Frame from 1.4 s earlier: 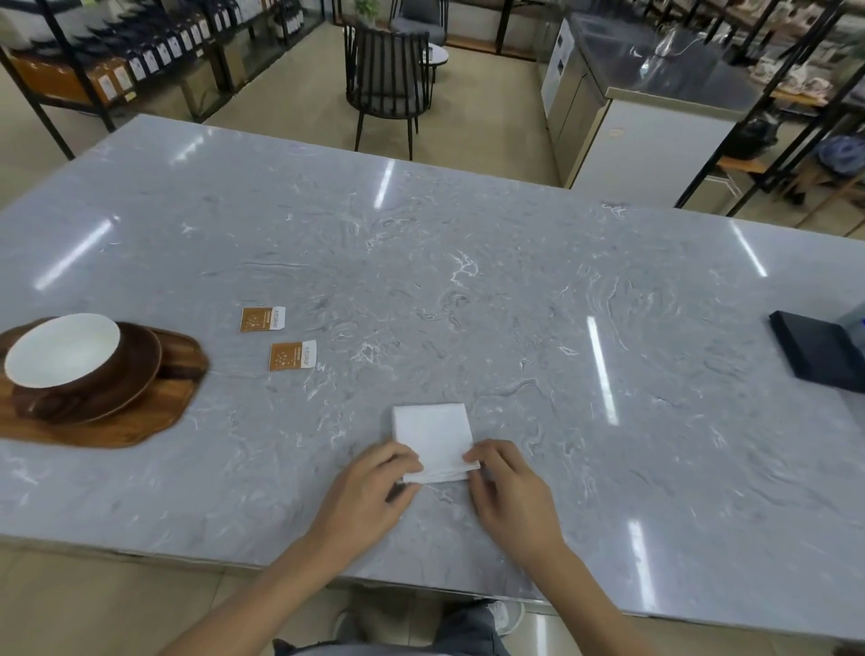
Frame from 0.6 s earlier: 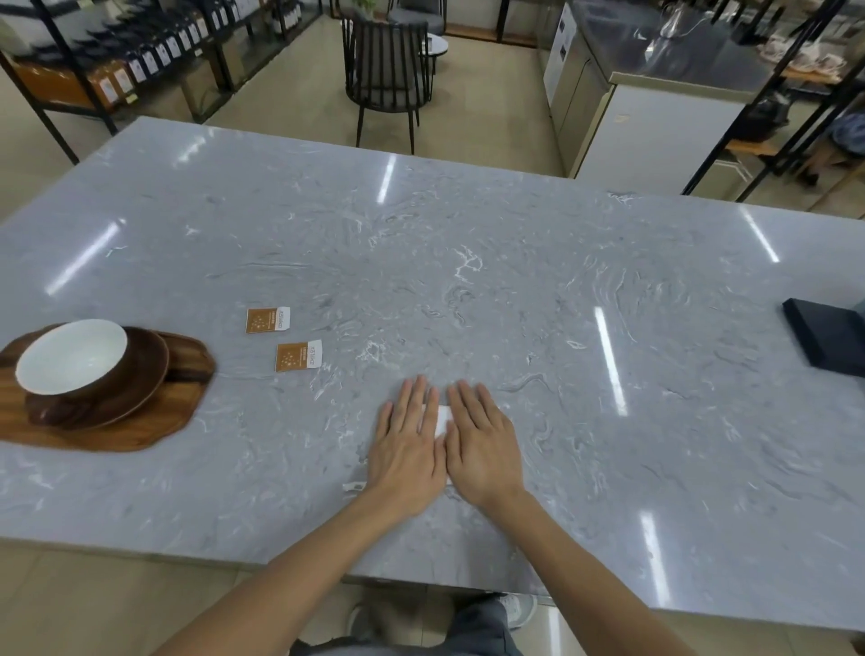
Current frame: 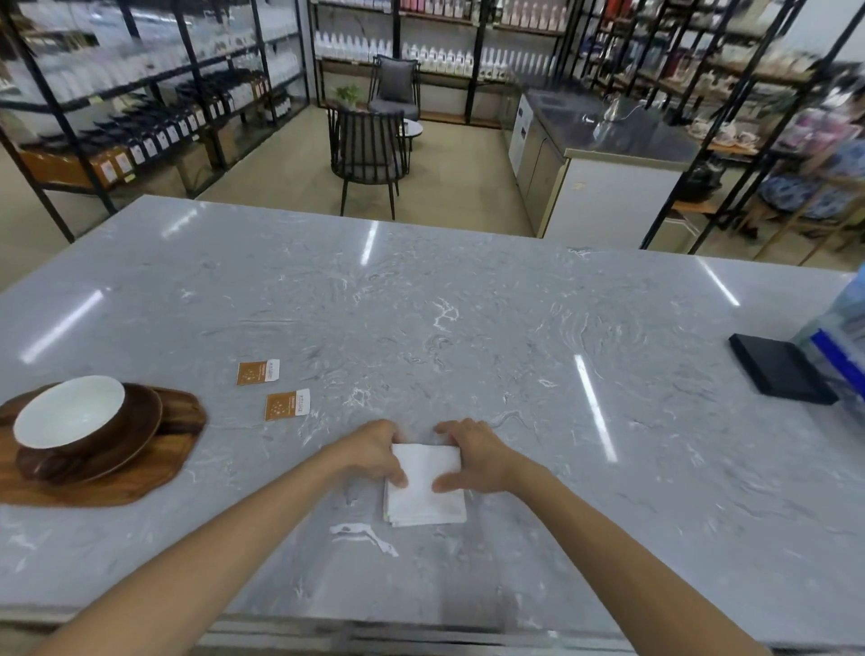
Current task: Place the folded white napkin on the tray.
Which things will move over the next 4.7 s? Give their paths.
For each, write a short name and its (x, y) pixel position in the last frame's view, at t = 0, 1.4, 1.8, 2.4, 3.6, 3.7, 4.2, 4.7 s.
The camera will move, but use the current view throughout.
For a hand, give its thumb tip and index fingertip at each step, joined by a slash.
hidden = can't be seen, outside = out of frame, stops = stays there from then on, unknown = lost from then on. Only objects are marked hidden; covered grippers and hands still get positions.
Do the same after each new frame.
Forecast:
folded white napkin: (426, 484) (429, 519) (435, 520) (438, 545) outside outside outside outside
left hand: (402, 485)/(401, 452) (422, 523)/(421, 511) (466, 518)/(484, 492) (409, 504)/(419, 494) outside outside outside outside/(15, 413)
right hand: (436, 488)/(437, 427) (444, 527)/(448, 485) (448, 533)/(487, 478) (447, 567)/(454, 545) outside outside outside outside

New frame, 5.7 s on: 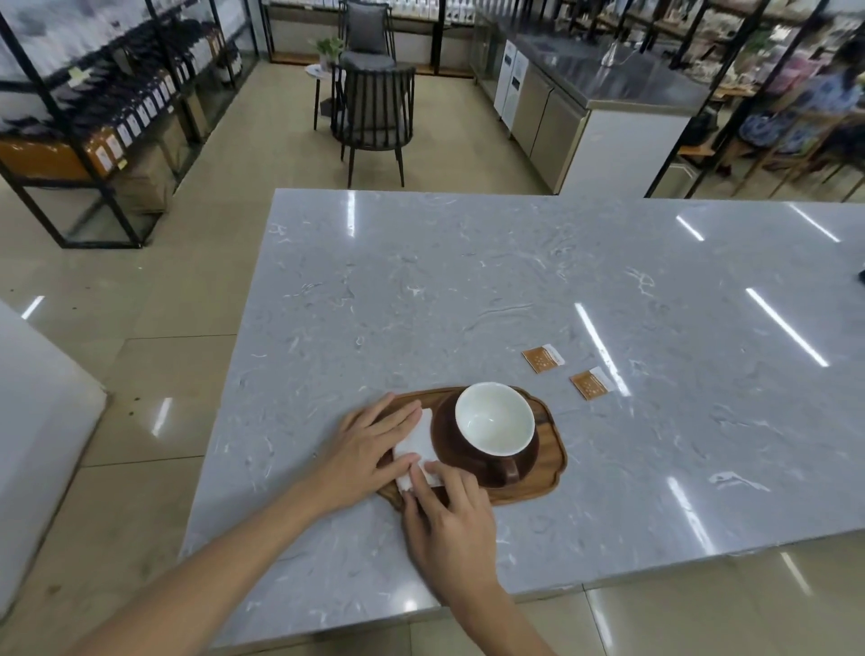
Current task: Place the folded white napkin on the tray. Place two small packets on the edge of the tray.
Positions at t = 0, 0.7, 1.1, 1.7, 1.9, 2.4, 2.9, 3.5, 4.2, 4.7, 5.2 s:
small orange and white packet: (542, 358) (542, 358) (544, 357) (535, 359) (537, 359) (547, 343) (557, 350) (578, 387) (571, 425) (536, 443) (534, 441)
small orange and white packet: (592, 383) (592, 383) (592, 383) (592, 383) (592, 383) (592, 383) (593, 381) (644, 372) (610, 418) (563, 435) (555, 438)
left hand: (414, 455)/(420, 405) (432, 370)/(443, 344) (495, 331)/(495, 323) (523, 346)/(519, 341) (536, 346)/(530, 344) (558, 342)/(554, 340) (571, 349)/(566, 348) (594, 383)/(597, 380) (600, 436)/(589, 416) (558, 468)/(540, 453) (553, 471)/(546, 454)
right hand: (411, 497)/(415, 473) (530, 403)/(519, 387) (553, 349)/(564, 339) (541, 360)/(558, 352) (541, 359)/(557, 349) (591, 339)/(587, 333) (585, 384)/(598, 375) (638, 370)/(636, 339) (608, 409)/(602, 401) (559, 424)/(556, 422) (551, 420)/(553, 421)

